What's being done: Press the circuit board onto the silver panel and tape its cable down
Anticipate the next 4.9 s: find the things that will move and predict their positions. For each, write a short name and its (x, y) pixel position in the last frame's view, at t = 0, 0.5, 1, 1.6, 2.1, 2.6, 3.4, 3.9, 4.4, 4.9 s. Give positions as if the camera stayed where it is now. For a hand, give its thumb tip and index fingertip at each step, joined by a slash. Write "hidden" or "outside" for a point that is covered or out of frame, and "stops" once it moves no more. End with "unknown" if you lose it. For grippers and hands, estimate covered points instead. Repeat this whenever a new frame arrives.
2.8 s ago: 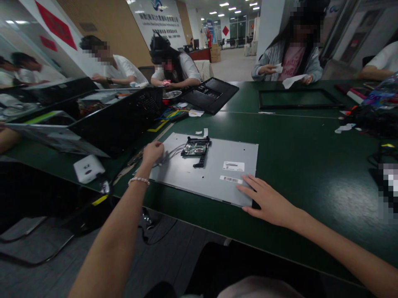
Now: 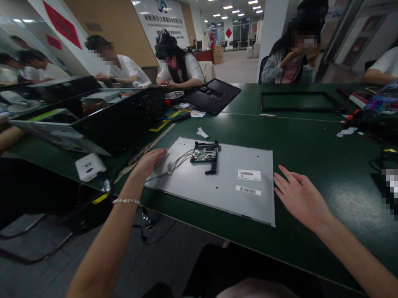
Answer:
silver panel: (212, 175) (233, 185) (267, 192) (279, 192) (282, 194) stops
circuit board in black bracket: (205, 153) (205, 153) (205, 153) (205, 153) (205, 153) (205, 153) (278, 176) (287, 191) (293, 194) (295, 195)
left hand: (164, 153)/(167, 152) (176, 157)/(175, 152) (198, 166)/(190, 154) (211, 173)/(203, 160) (217, 176)/(210, 163) (219, 179)/(216, 167) (212, 175)/(214, 169) (219, 172)/(221, 163) (208, 139)/(205, 133) (209, 140)/(208, 138)
right hand: (292, 173)/(280, 164) (334, 187)/(315, 174) (365, 198)/(351, 182) (358, 202)/(355, 187) (355, 198)/(351, 183) (278, 188)/(270, 152) (281, 190)/(280, 155) (293, 204)/(295, 170) (295, 193)/(295, 168) (295, 192)/(294, 168)

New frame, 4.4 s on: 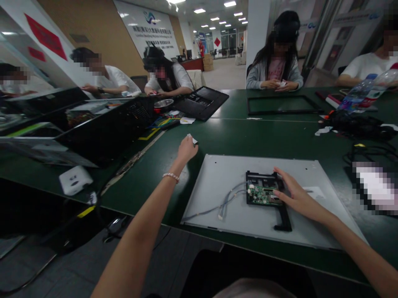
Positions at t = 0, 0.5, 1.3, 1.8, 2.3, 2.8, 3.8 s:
small white tape piece: (189, 139) (189, 139) (186, 139) (204, 142) (224, 146) (250, 150) (272, 169)
left hand: (196, 145)/(194, 139) (198, 145)/(197, 144) (187, 145)/(189, 144) (194, 140)/(191, 140) (193, 135)/(189, 137) (246, 152)/(247, 153) (268, 172)/(266, 173)

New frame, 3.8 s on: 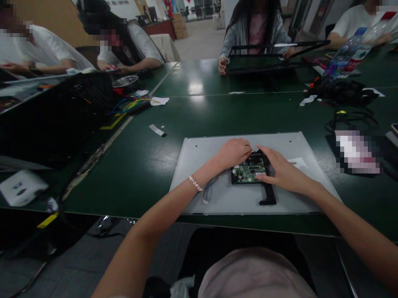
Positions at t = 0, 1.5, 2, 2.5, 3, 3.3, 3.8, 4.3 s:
circuit board in black bracket: (249, 169) (247, 175) stops
long white tape strip: (157, 130) (155, 136) (148, 133) (180, 146) (207, 177) (209, 178) stops
small white tape piece: (253, 150) (247, 155) stops
gray cable: (208, 187) (208, 187) (208, 187) (208, 187) (219, 177) (218, 177) (213, 184) (218, 182)
left hand: (250, 152)/(248, 154) (157, 138)/(160, 132) (159, 138)/(163, 132) (179, 148)/(185, 143) (211, 191)/(222, 185) (215, 198)/(224, 191) (204, 197)/(211, 190) (213, 197)/(220, 186)
right hand: (257, 176)/(256, 146) (259, 176)/(260, 148) (258, 175)/(259, 147) (257, 174)/(255, 147) (229, 192)/(217, 182) (228, 195)/(214, 186) (222, 198)/(217, 198) (225, 198)/(220, 200)

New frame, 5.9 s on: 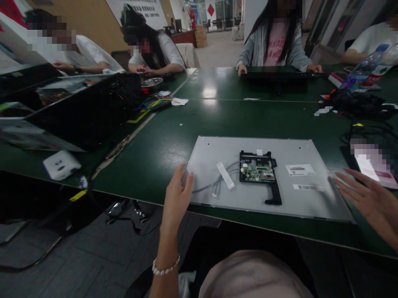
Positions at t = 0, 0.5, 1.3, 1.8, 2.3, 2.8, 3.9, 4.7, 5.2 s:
silver panel: (260, 172) (260, 172) (234, 170) (202, 163) (182, 159) (177, 157) (170, 156) stops
circuit board in black bracket: (257, 169) (257, 169) (257, 169) (257, 169) (257, 169) (257, 169) (257, 169) (164, 133) (164, 140)
long white tape strip: (225, 175) (225, 175) (225, 175) (225, 175) (225, 175) (225, 175) (225, 175) (225, 175) (181, 154)
left hand: (192, 174)/(187, 164) (190, 190)/(183, 176) (170, 177)/(156, 165) (148, 166)/(132, 158) (135, 159)/(122, 156) (127, 158)/(113, 155) (146, 159)/(137, 152) (170, 142)/(171, 134) (153, 146)/(148, 138)
right hand: (365, 181)/(346, 173) (350, 173)/(332, 161) (318, 166)/(310, 155) (274, 156)/(270, 146) (246, 154)/(243, 144) (240, 153)/(235, 143) (235, 168)/(232, 149) (217, 195)/(209, 179) (218, 196)/(211, 180)

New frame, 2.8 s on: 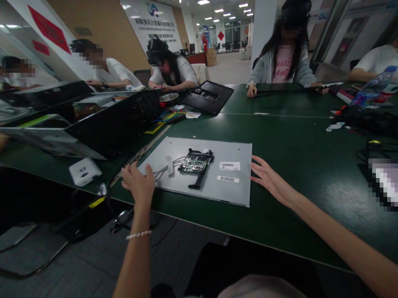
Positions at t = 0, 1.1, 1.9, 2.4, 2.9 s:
circuit board in black bracket: (195, 162) (195, 162) (183, 144) (181, 150) (181, 150)
long white tape strip: (170, 166) (170, 166) (170, 166) (164, 152) (161, 142)
left hand: (148, 166)/(137, 163) (166, 168)/(158, 161) (186, 152)/(187, 145) (172, 155)/(167, 148) (159, 141)/(159, 143)
right hand: (258, 166)/(251, 155) (253, 181)/(249, 161) (234, 208)/(225, 191) stops

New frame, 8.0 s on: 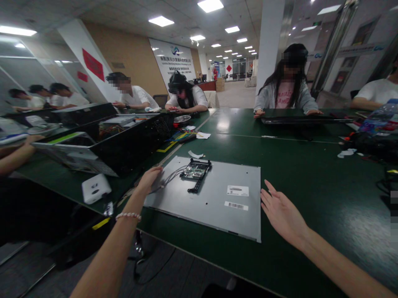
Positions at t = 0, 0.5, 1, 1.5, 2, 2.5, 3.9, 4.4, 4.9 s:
silver panel: (206, 192) (216, 201) (244, 209) (271, 215) (293, 218) (301, 219) stops
circuit board in black bracket: (196, 171) (196, 171) (196, 171) (196, 171) (196, 171) (196, 171) (292, 199) (299, 209) (298, 208)
right hand: (270, 189)/(266, 181) (299, 199)/(287, 190) (354, 217)/(328, 200) unknown

